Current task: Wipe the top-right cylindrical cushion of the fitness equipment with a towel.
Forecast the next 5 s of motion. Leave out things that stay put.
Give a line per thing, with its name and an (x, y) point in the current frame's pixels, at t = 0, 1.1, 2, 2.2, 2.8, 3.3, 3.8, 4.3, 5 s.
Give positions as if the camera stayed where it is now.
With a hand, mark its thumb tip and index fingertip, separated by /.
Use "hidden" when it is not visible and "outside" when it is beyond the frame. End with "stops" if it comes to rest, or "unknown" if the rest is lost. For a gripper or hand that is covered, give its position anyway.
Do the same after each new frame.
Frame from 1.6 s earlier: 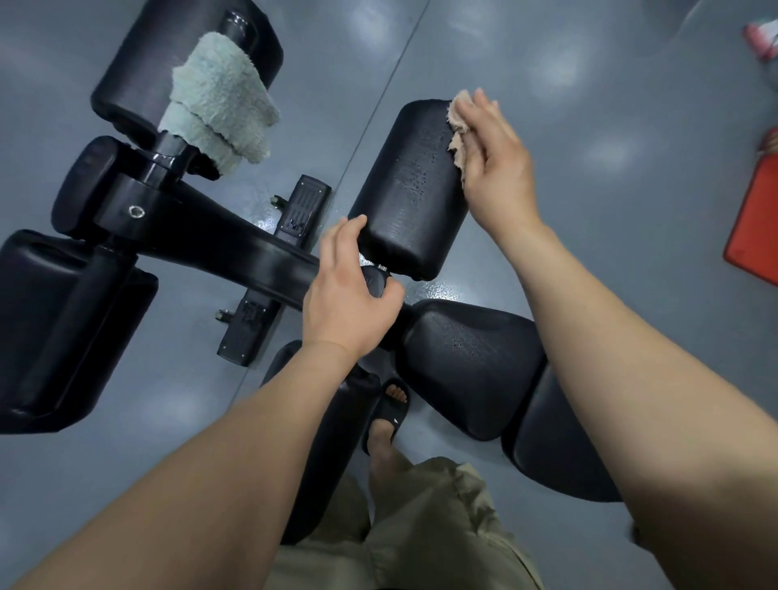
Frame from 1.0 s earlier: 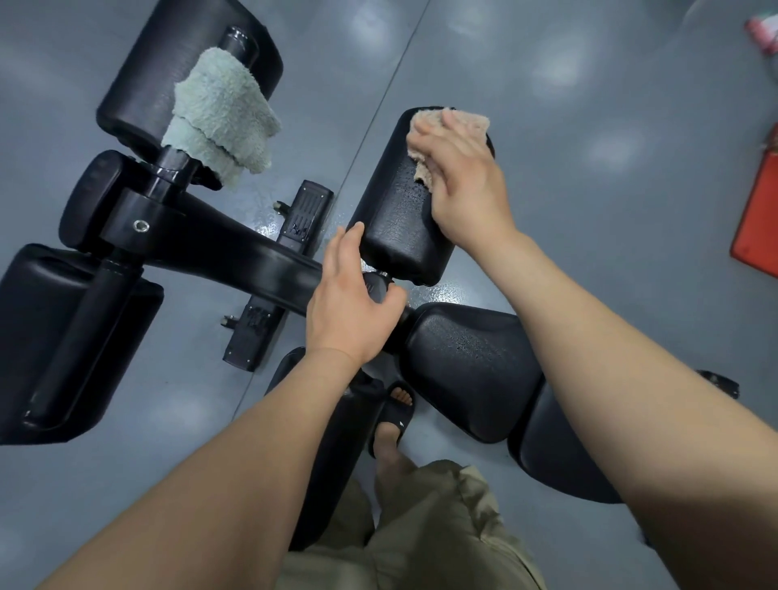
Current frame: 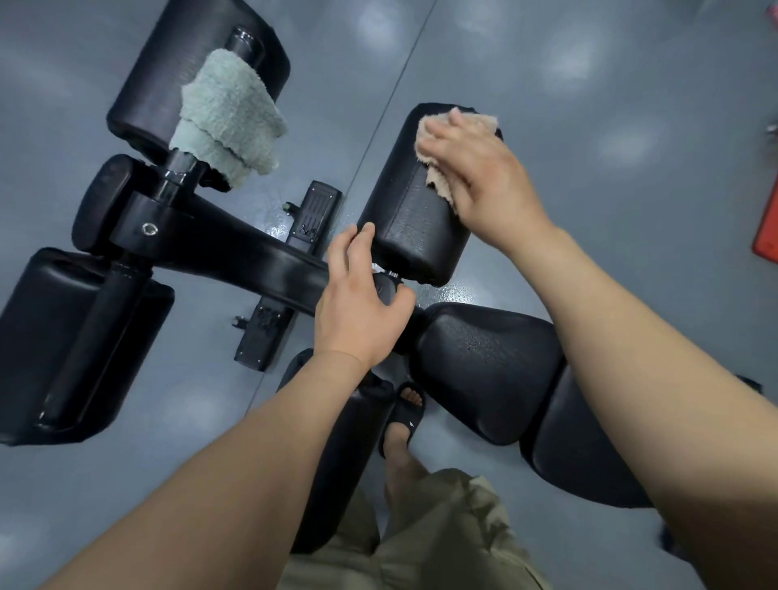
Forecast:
small beige towel: (445, 144) (420, 233) (461, 140) (461, 122) (435, 201) (464, 201) (472, 152) (416, 167) (464, 228)
right hand: (444, 163)/(422, 144) (436, 267)/(400, 245) (478, 159)/(460, 140) (482, 126)/(460, 112) (440, 233)/(412, 215) (484, 184)/(473, 156) (476, 175)/(478, 140) (442, 170)/(418, 156) (490, 242)/(465, 225)

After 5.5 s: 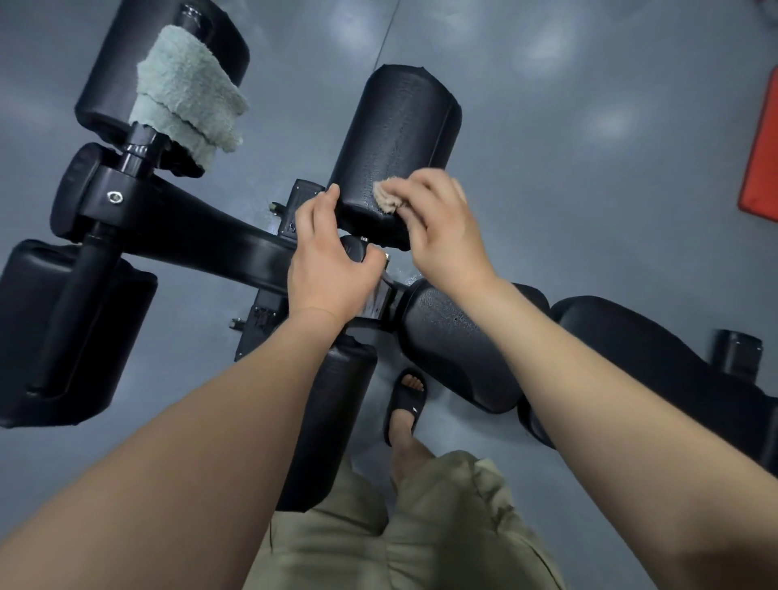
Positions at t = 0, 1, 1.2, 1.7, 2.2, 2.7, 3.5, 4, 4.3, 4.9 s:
small beige towel: (388, 196) (442, 151) (450, 150) (412, 101) (394, 207) (422, 148) (429, 132) (421, 253) (481, 295) (496, 363)
left hand: (374, 244)/(331, 187) (379, 238)/(351, 193) (381, 235)/(345, 188) (377, 233)/(347, 188) (372, 234)/(336, 191) (370, 238)/(343, 194) (366, 231)/(331, 191) (366, 230)/(332, 192) (392, 271)/(355, 246) (486, 364)/(490, 364)
right hand: (407, 206)/(389, 188) (456, 148)/(441, 118) (444, 155)/(442, 128) (438, 113)/(412, 98) (425, 217)/(392, 198) (440, 155)/(414, 132) (454, 140)/(424, 125) (442, 252)/(415, 245) (482, 280)/(466, 272) (510, 334)/(502, 332)

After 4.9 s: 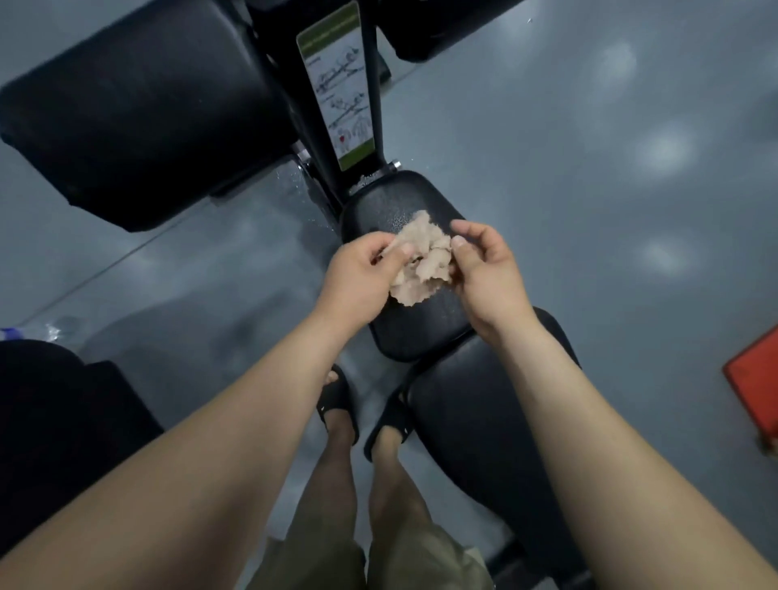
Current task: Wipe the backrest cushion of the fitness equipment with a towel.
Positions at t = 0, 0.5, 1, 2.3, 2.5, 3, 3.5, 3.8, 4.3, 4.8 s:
small beige towel: (421, 258) (400, 249) (401, 254) (402, 192) (395, 187) (403, 209) (390, 233) (366, 208) (356, 223) (344, 228)
left hand: (409, 245)/(413, 251) (389, 230)/(411, 236) (391, 256)/(395, 241) (350, 271)/(348, 246) (351, 271)/(347, 246) (354, 278)/(348, 248) (351, 279)/(348, 248) (358, 287)/(355, 260) (359, 298)/(359, 263) (348, 289)/(357, 291)
right hand: (456, 243)/(449, 231) (418, 253)/(422, 246) (403, 250)/(403, 242) (415, 208)/(401, 190) (406, 194)/(390, 179) (412, 220)/(398, 202) (403, 251)/(384, 238) (377, 216)/(362, 205) (372, 232)/(358, 227) (362, 229)/(354, 236)

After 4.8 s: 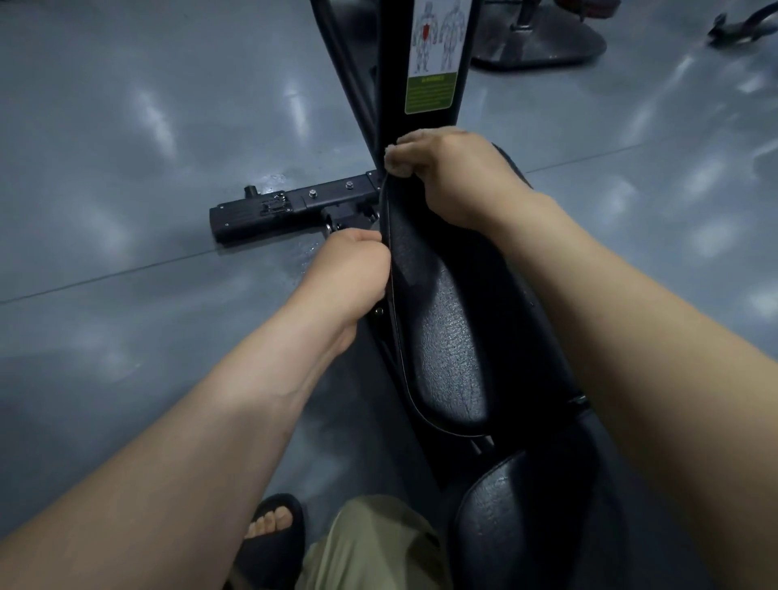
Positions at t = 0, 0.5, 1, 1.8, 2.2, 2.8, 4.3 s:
small beige towel: (396, 161) (397, 168) (412, 247) (408, 314) (405, 233) (441, 270) (491, 204)
left hand: (379, 263)/(397, 253) (376, 272)/(388, 265) (370, 264)/(379, 257) (369, 280)/(391, 269) (381, 275)/(395, 275) (403, 265)/(410, 263) (438, 248)/(415, 219)
right hand: (424, 169)/(408, 180) (418, 197)/(395, 204) (443, 272)/(403, 274) (436, 334)/(392, 336) (423, 272)/(397, 271) (466, 301)/(427, 286) (499, 244)/(467, 208)

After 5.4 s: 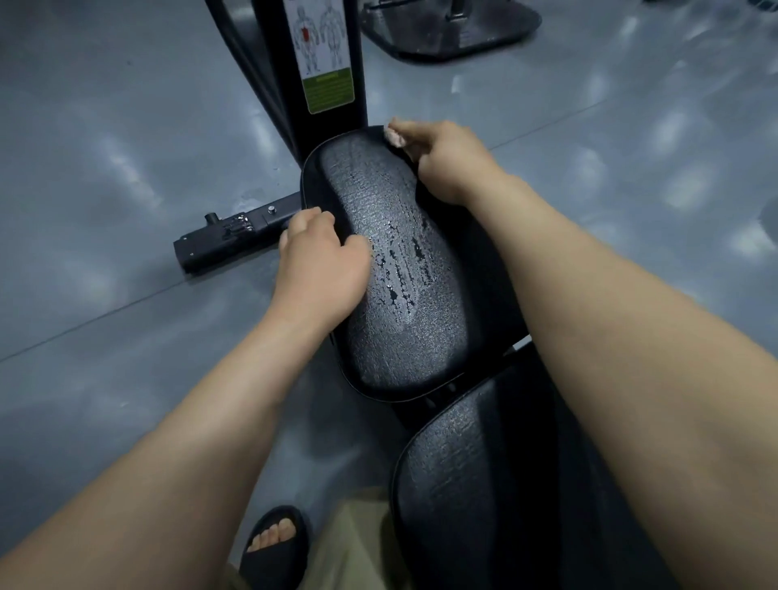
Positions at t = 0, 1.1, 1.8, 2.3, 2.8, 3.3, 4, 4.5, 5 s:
small beige towel: (395, 136) (417, 153) (462, 203) (505, 224) (495, 217) (449, 193) (425, 202) (403, 156) (374, 150)
left hand: (352, 238)/(330, 223) (350, 256)/(323, 215) (348, 257)/(325, 217) (349, 270)/(328, 224) (346, 274)/(326, 227) stops
right hand: (418, 156)/(391, 130) (424, 168)/(413, 144) (470, 220)/(451, 198) (537, 247)/(509, 228) (520, 242)/(495, 218) (458, 222)/(432, 194) (440, 240)/(402, 218) (423, 192)/(385, 160) (393, 183)/(362, 166)

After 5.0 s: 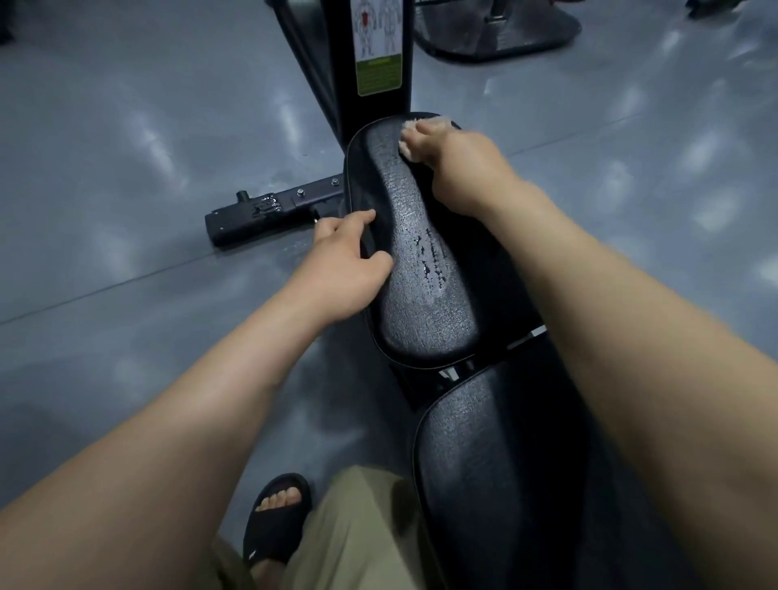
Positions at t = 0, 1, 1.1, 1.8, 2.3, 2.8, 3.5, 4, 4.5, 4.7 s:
small beige towel: (419, 134) (397, 176) (400, 175) (486, 187) (530, 207) (482, 217) (509, 223) (471, 233) (537, 233) (510, 216)
left hand: (383, 252)/(371, 208) (382, 256)/(368, 251) (382, 257)/(369, 262) (377, 256)/(364, 255) stops
right hand: (434, 167)/(406, 149) (415, 211)/(376, 190) (429, 209)/(380, 177) (484, 219)/(465, 199) (541, 228)/(520, 198) (495, 259)/(461, 229) (513, 261)/(487, 240) (476, 272)/(448, 236) (539, 268)/(515, 248) (533, 237)/(504, 207)

